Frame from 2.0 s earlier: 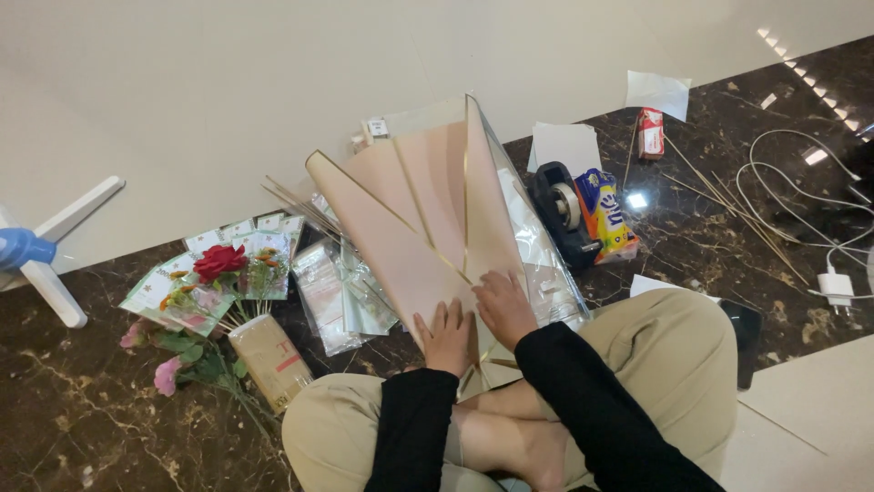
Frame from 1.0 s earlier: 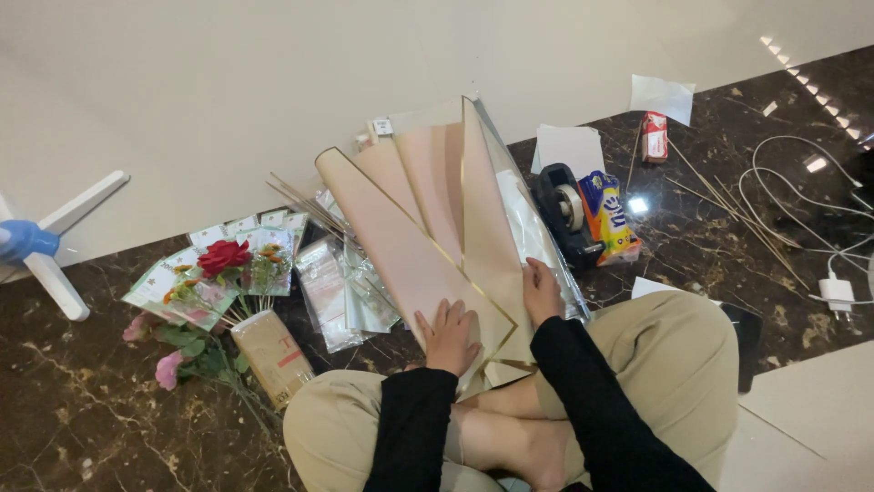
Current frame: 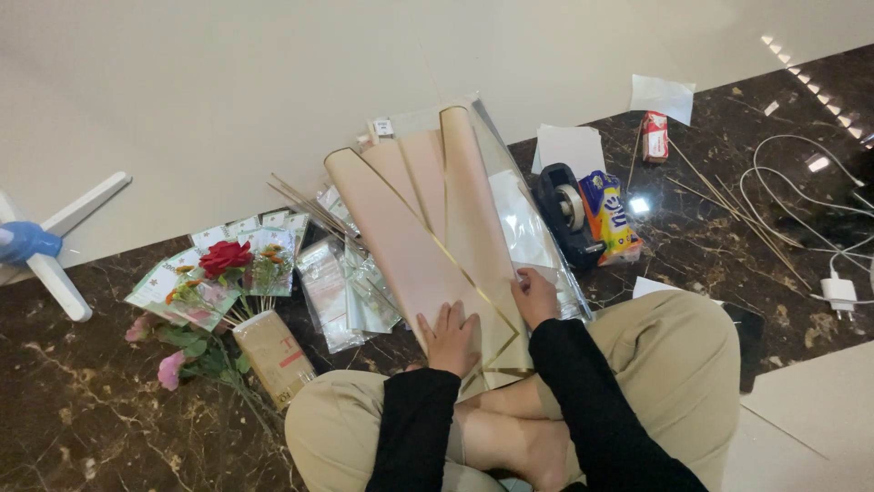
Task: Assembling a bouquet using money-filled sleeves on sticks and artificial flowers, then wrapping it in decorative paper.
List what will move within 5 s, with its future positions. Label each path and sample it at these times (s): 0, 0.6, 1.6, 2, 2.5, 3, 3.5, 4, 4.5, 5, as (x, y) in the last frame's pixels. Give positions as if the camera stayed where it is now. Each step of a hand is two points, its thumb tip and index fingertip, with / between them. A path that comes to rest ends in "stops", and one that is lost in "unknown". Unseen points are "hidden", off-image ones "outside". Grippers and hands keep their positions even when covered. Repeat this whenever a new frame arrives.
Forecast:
left hand: (476, 356)/(473, 318) (486, 338)/(484, 308) (484, 342)/(480, 308) (485, 336)/(474, 301) (486, 328)/(463, 291) (485, 325)/(455, 290) (453, 307)/(428, 281) (429, 299)/(409, 301) (434, 303)/(406, 297) (438, 307)/(400, 285)
right hand: (514, 282)/(518, 274) (526, 275)/(530, 270) (499, 296)/(493, 272) (492, 303)/(484, 283) (487, 296)/(488, 272) (521, 276)/(527, 265) (514, 274)/(520, 274) (518, 269)/(522, 276) (515, 276)/(517, 281) (512, 278)/(516, 258)

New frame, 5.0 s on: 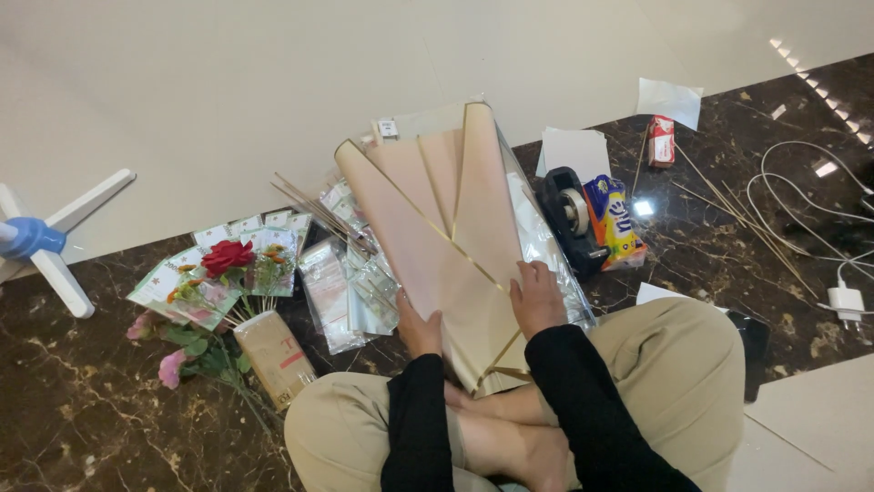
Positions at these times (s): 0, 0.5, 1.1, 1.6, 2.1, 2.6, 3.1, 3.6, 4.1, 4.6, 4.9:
money bouquet with red rose: (246, 301) (246, 301) (245, 304) (199, 262) (438, 231) (450, 236) (459, 238) (457, 238) stops
left hand: (438, 311)/(400, 288) (429, 301)/(386, 286) (286, 380)/(273, 383) (253, 373)/(249, 363) (470, 313)/(437, 316) (477, 313)/(447, 313) (481, 312)/(449, 309) (441, 321)/(410, 305) (433, 315)/(411, 302) (456, 299)/(415, 291) (469, 305)/(437, 291)
right hand: (513, 283)/(517, 263) (488, 311)/(471, 296) (486, 312)/(474, 293) (490, 313)/(478, 294) (495, 309)/(480, 285) (497, 289)/(491, 278) (475, 291)/(482, 279) (474, 289)/(484, 276) (476, 290)/(484, 274) (476, 292)/(485, 264) (474, 292)/(485, 277)

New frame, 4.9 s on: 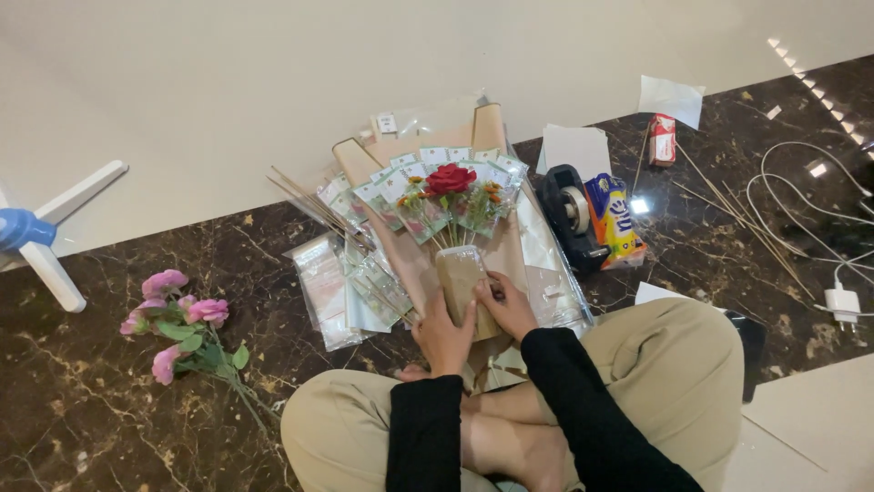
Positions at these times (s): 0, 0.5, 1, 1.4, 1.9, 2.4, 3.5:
left hand: (471, 301)/(439, 286) (473, 302)/(443, 274) (480, 301)/(470, 271) (473, 283)/(468, 263) (461, 279)/(460, 259) (465, 280)/(463, 262) (474, 273)/(468, 256)
right hand: (476, 288)/(487, 274) (476, 285)/(485, 273) (476, 289)/(488, 274) (482, 288)/(490, 276) (488, 283)/(491, 274) (517, 267)/(531, 252) (514, 266)/(525, 258)

